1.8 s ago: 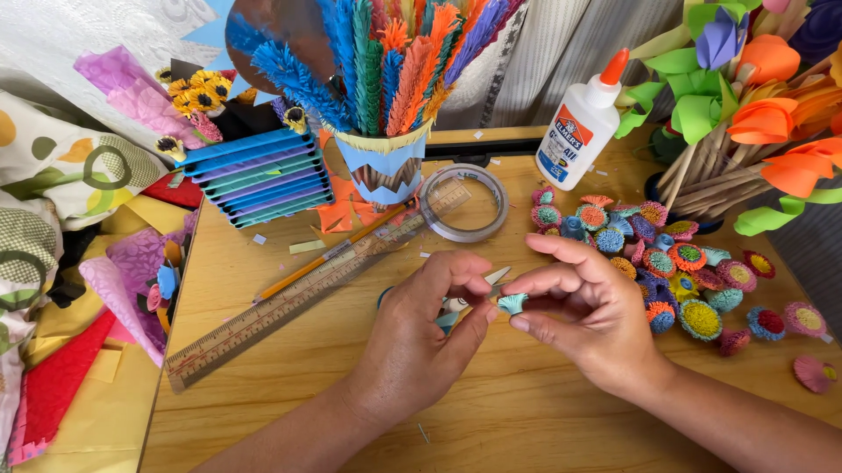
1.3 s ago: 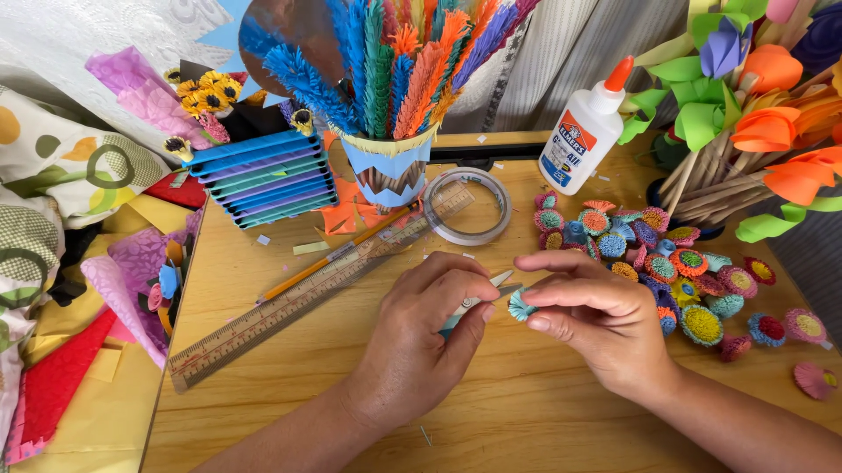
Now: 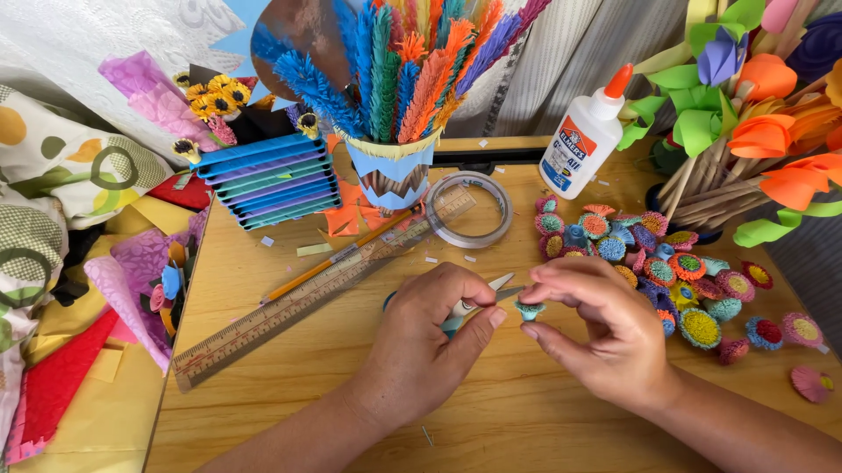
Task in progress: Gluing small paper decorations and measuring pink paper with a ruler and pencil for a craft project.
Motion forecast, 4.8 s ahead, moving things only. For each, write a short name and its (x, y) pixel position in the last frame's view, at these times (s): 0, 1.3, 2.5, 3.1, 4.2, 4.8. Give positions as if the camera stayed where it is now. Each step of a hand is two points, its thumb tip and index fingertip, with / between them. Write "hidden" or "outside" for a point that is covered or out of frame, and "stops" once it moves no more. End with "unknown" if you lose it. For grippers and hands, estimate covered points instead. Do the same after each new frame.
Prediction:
small mint-green fringed paper flower: (529, 310) (509, 322) (511, 324) (510, 325) (516, 320) (515, 328)
left hand: (500, 309)/(488, 312) (466, 290)/(475, 283) (476, 313)/(484, 281) (472, 307)/(483, 279) (505, 334)/(497, 320) (508, 336)/(504, 327)
right hand: (529, 327)/(540, 275) (552, 309)/(510, 310) (514, 321)/(503, 307) (523, 314)/(509, 293) (528, 335)/(513, 281) (518, 361)/(525, 291)

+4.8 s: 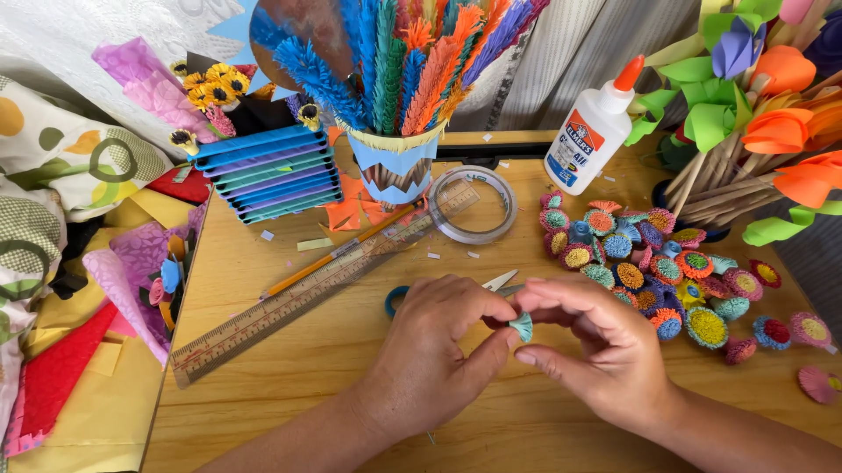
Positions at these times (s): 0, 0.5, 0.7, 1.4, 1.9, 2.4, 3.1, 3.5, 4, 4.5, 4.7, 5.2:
small mint-green fringed paper flower: (521, 326) (501, 294) (505, 297) (492, 286) (493, 289) (491, 285) (496, 293) (503, 295) (509, 293) (509, 295) stops
left hand: (514, 334)/(510, 325) (493, 302)/(486, 296) (499, 305)/(489, 302) (483, 295)/(487, 282) (487, 301)/(497, 285) (486, 294)/(483, 278) (494, 302)/(496, 293) (500, 307)/(502, 298) (501, 300)/(499, 290) (501, 299)/(500, 297) (499, 303)/(502, 303) (499, 314)/(499, 314)
right hand: (523, 359)/(532, 288) (576, 418)/(536, 265) (599, 435)/(528, 276) (529, 425)/(530, 280) (495, 436)/(495, 304) (515, 427)/(526, 276) (513, 451)/(511, 292) (519, 458)/(517, 291) (596, 381)/(521, 266) (609, 369)/(509, 277) (598, 344)/(510, 284) (551, 289)/(541, 264)

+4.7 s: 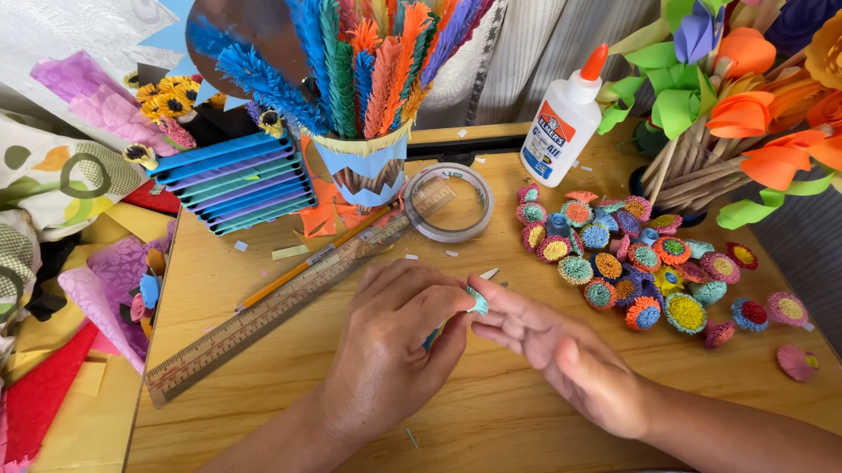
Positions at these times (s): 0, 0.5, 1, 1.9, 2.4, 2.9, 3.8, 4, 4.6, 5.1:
small mint-green fringed paper flower: (478, 301) (477, 303) (479, 316) (479, 316) (465, 323) (455, 325) (469, 339) (472, 334) hidden hidden
left hand: (467, 307)/(467, 308) (469, 318)/(469, 317) (445, 292)/(424, 303) (433, 297)/(438, 298) (431, 316)/(448, 310) (441, 320)/(439, 321) (459, 328)/(459, 327) (460, 323)/(457, 324) (432, 306)/(446, 301) (428, 300)/(436, 296)
right hand: (564, 346)/(479, 285) (525, 287)/(512, 263) (536, 283)/(577, 302) (519, 308)/(483, 300) (508, 326)/(477, 329) (481, 353)/(451, 332) (484, 337)/(467, 324) (489, 330)/(468, 322) (486, 366)/(451, 340) (475, 416)/(440, 332)

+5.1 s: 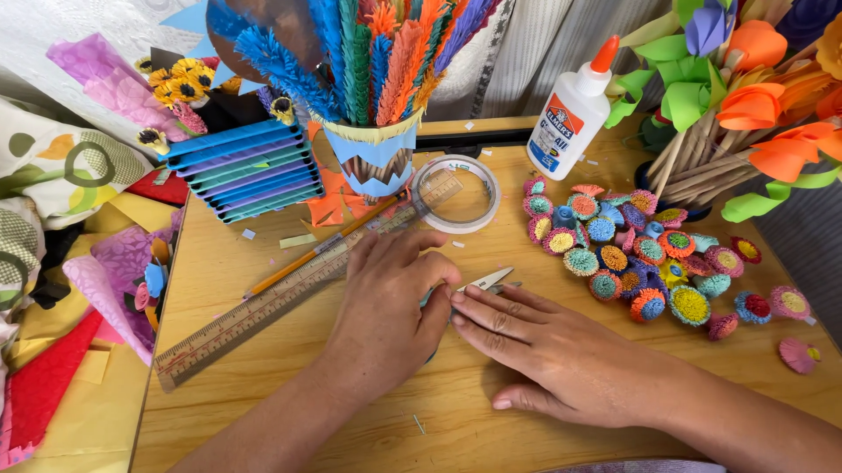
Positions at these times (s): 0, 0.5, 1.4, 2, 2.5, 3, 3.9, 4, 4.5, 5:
small mint-green fringed paper flower: hidden (493, 319) (522, 319) stops
pink paper sheet: hidden hidden hidden hidden hidden (426, 457) outside outside (552, 468) (502, 440)
left hand: (443, 289)/(451, 286) (448, 288)/(451, 284) (448, 292)/(446, 284) (447, 291)/(449, 290) (440, 275)/(423, 283) (435, 271)/(426, 271) (530, 324)/(531, 326) (536, 306)/(535, 309) outside/(607, 380) (436, 391)/(422, 391)
right hand: (488, 404)/(453, 322) (515, 338)/(471, 331) (622, 216)/(593, 218) (604, 193)/(594, 181) (646, 415)/(624, 411) (514, 468)/(476, 426) outside outside (680, 464)/(673, 468) (791, 391)/(795, 355)

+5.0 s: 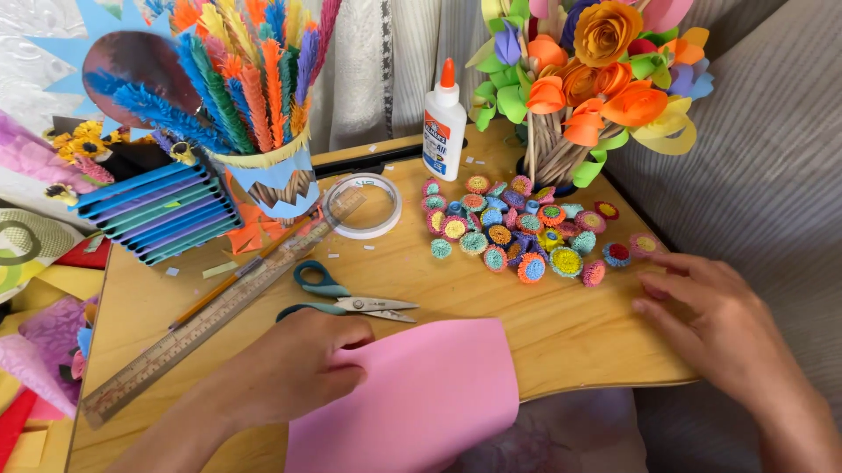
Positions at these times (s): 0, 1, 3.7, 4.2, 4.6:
pink paper sheet: (410, 398) (408, 397) (393, 422) (399, 445) (385, 431)
left hand: (347, 368)/(333, 369) (358, 351)/(323, 365) (311, 342)/(315, 330) (312, 317)/(310, 308) (328, 305)/(327, 286)
right hand: (640, 309)/(638, 281) (686, 261)/(688, 246) unknown

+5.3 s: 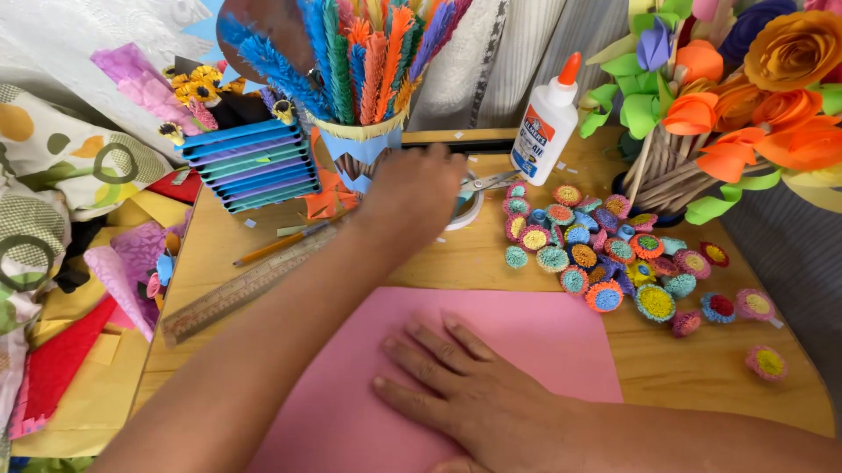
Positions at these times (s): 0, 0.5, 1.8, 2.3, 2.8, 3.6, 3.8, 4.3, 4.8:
pink paper sheet: (445, 388) (416, 387) (435, 377) stops
small blue fringed paper flower: (538, 215) (538, 215) (544, 203) (472, 265) (469, 261) (471, 269) (498, 230) (538, 207) (531, 195)
left hand: (439, 184)/(452, 176) (303, 229)/(305, 234) (458, 291)/(445, 293) (465, 261)/(473, 246) (458, 265)/(461, 258) (458, 275)/(457, 275) (455, 264)/(454, 274) (456, 284)/(447, 295) (423, 256)/(414, 261)
right hand: outside/(376, 382) (405, 463)/(371, 366) (550, 216)/(541, 182) (492, 270)/(475, 262) (475, 276)/(478, 249) (477, 282)/(484, 273) (510, 240)/(512, 219) (548, 203)/(538, 193) (515, 262)/(503, 256)

